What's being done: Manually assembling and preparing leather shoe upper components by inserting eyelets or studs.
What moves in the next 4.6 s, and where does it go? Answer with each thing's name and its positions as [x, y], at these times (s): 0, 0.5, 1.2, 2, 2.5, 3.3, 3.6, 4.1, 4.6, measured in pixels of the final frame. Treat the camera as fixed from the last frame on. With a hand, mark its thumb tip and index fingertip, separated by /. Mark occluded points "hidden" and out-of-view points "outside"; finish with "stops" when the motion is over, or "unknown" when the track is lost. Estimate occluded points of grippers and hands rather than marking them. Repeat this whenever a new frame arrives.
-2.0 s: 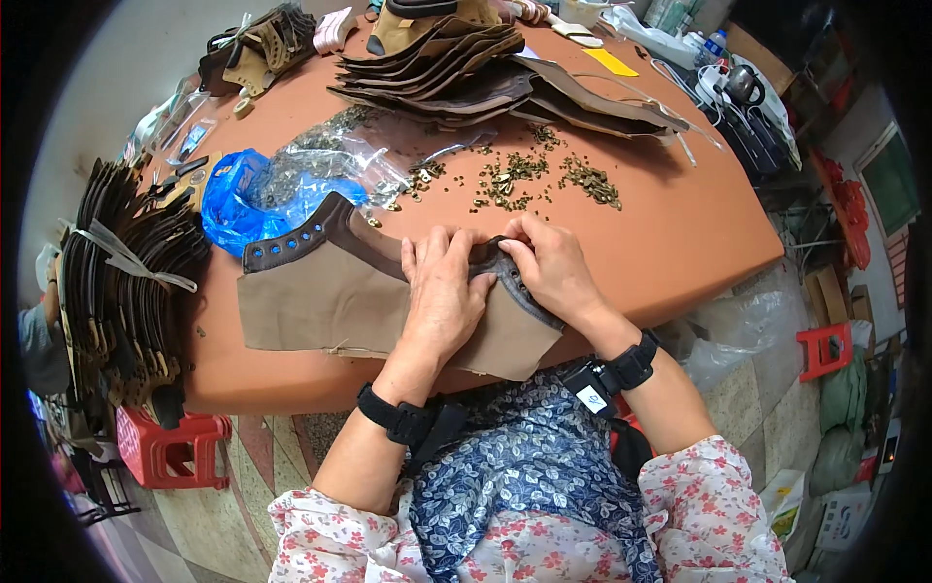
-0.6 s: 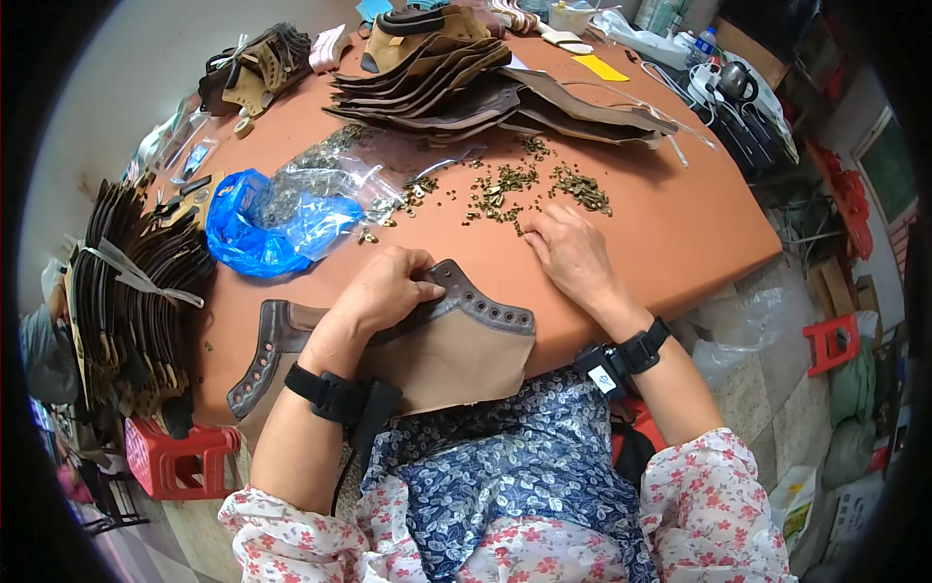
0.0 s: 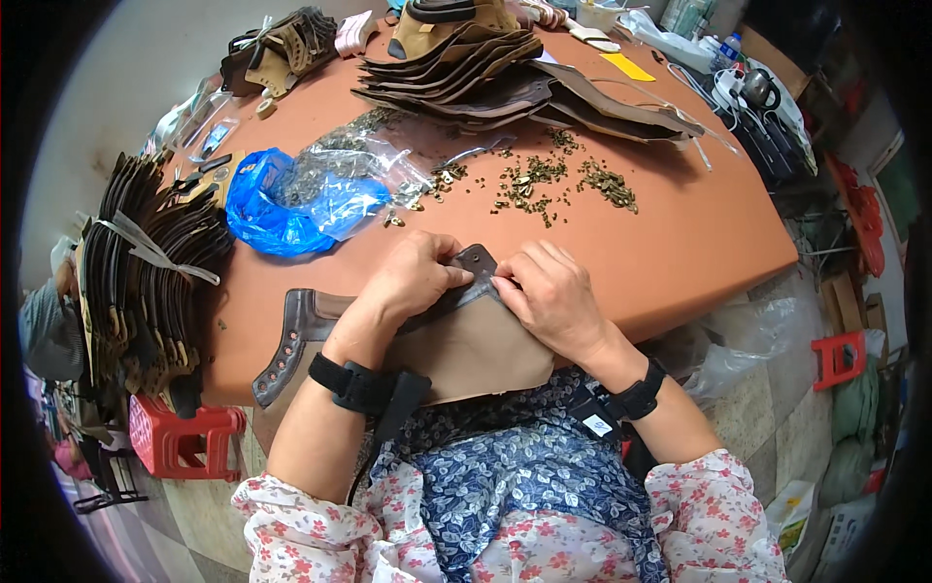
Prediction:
brown leather shoe upper with dark trim: [422, 350] [429, 355] [444, 354] [471, 328] [514, 336] [533, 351] stops
left hand: [465, 278]/[463, 271] [475, 282]/[476, 275] [481, 281]/[482, 278] [405, 271]/[395, 195] [408, 317]/[418, 286] [467, 268]/[476, 265] stops
right hand: [501, 282]/[512, 276] [500, 283]/[512, 275] [502, 270]/[510, 267] [579, 246]/[581, 248] [629, 275]/[632, 279] [590, 222]/[587, 217] [570, 216]/[569, 210] [565, 212]/[566, 209] [578, 219]/[578, 217]

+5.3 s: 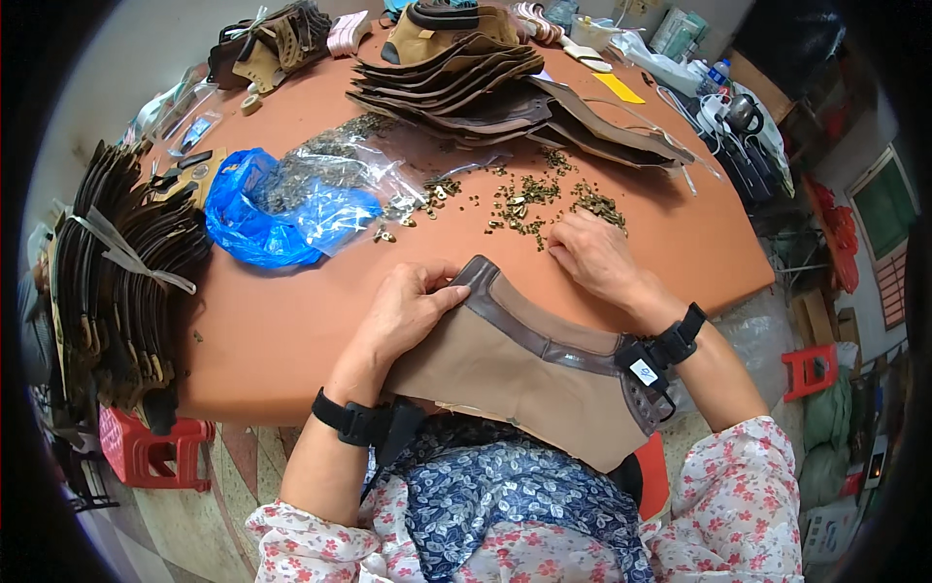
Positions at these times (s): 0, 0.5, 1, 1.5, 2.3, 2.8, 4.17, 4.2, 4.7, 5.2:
brown leather shoe upper with dark trim: [521, 373] [517, 372] [508, 375] [502, 374] [501, 374] [500, 374] [498, 378] [498, 378] [519, 376] [523, 374]
right hand: [554, 248]/[557, 244] [515, 273]/[519, 265] [494, 272]/[501, 268] [497, 273]/[502, 271] [505, 273]/[506, 268] [504, 273]/[505, 267] [503, 306]/[491, 280] [503, 307]/[490, 280] [561, 245]/[558, 242] [552, 236]/[553, 233]

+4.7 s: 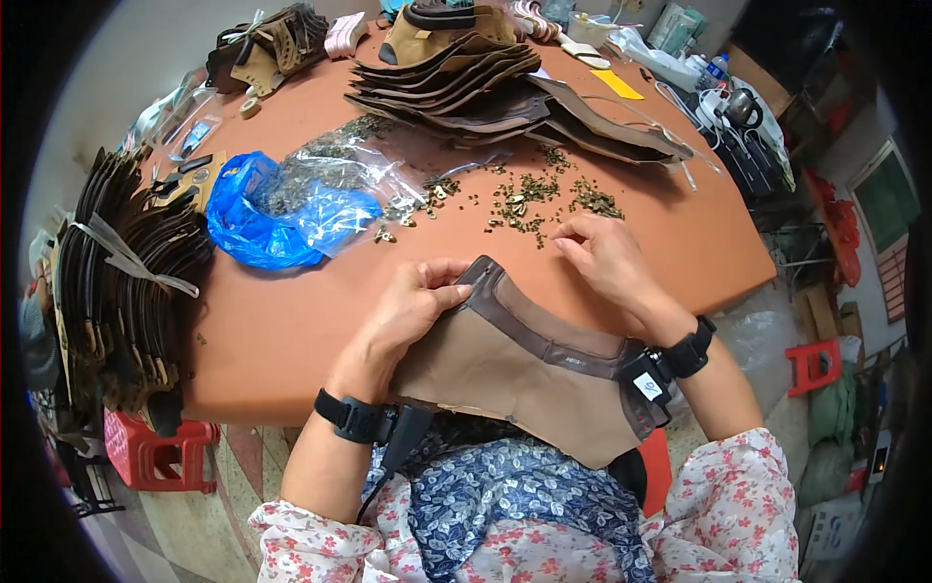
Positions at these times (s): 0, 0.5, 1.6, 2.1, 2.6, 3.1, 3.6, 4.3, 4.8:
right hand: [561, 242]/[559, 239] [552, 234]/[553, 231] [491, 291]/[500, 287] [488, 279]/[497, 254] [487, 284]/[490, 280] [490, 291]/[483, 280] [496, 298]/[497, 289] [494, 290]/[503, 285] [486, 286]/[487, 263]

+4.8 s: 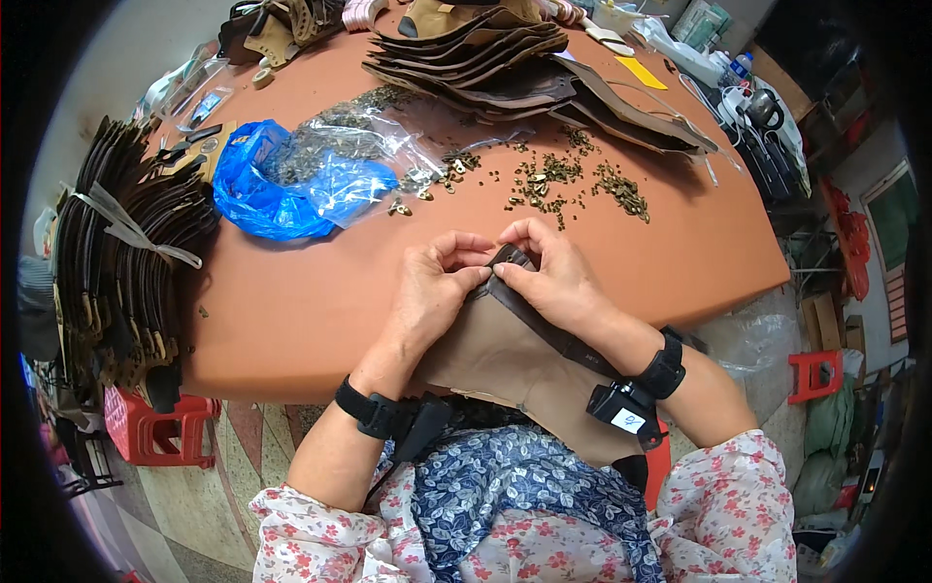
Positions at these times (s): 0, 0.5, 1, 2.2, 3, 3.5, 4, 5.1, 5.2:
brown leather shoe upper with dark trim: [524, 364] [522, 363] [523, 364] [522, 365] [527, 368] [535, 365] [534, 365] [552, 367] [548, 365]
right hand: [502, 267]/[504, 243] [506, 269]/[510, 245] [517, 272]/[519, 266] [519, 271]/[526, 267] [504, 270]/[508, 244] [527, 255]/[522, 254] [516, 260]/[515, 260] outside outside

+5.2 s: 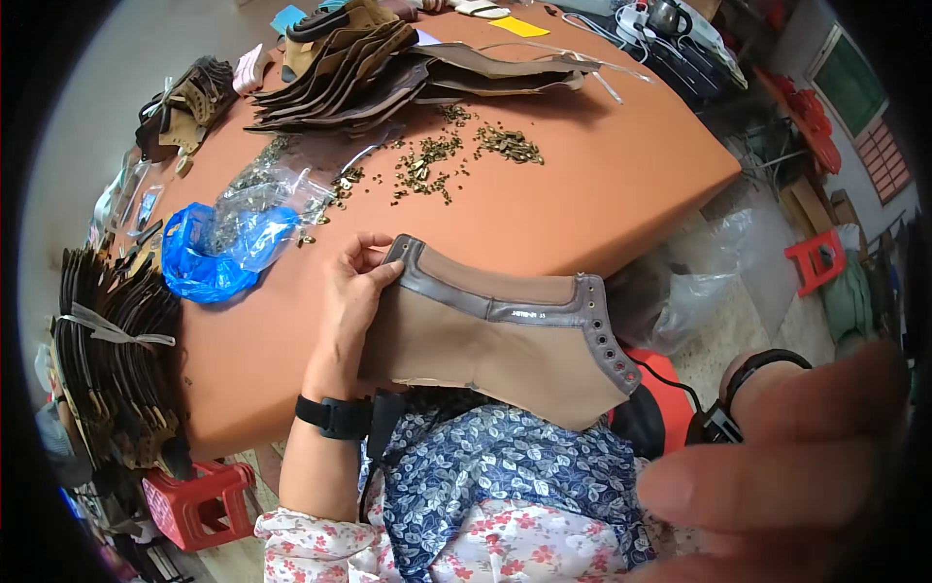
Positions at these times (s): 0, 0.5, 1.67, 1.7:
right hand: outside outside [581, 301]/[568, 295] [582, 301]/[570, 292]

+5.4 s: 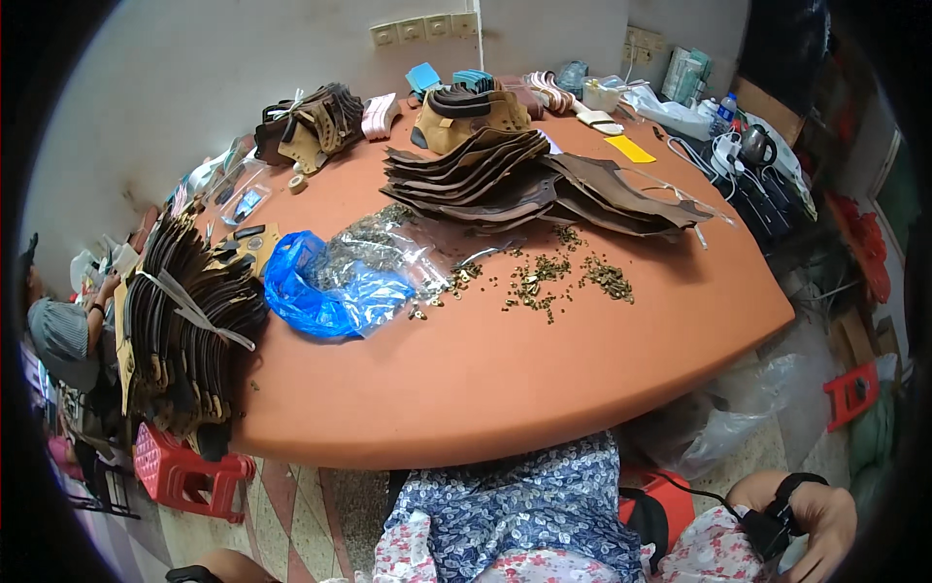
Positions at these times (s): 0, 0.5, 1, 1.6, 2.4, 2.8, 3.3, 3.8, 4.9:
tan leather shoe upper with brown lining: [466, 150] [466, 150] [466, 150] [446, 153] [462, 135] [458, 130] [497, 54] [502, 377] [530, 464]

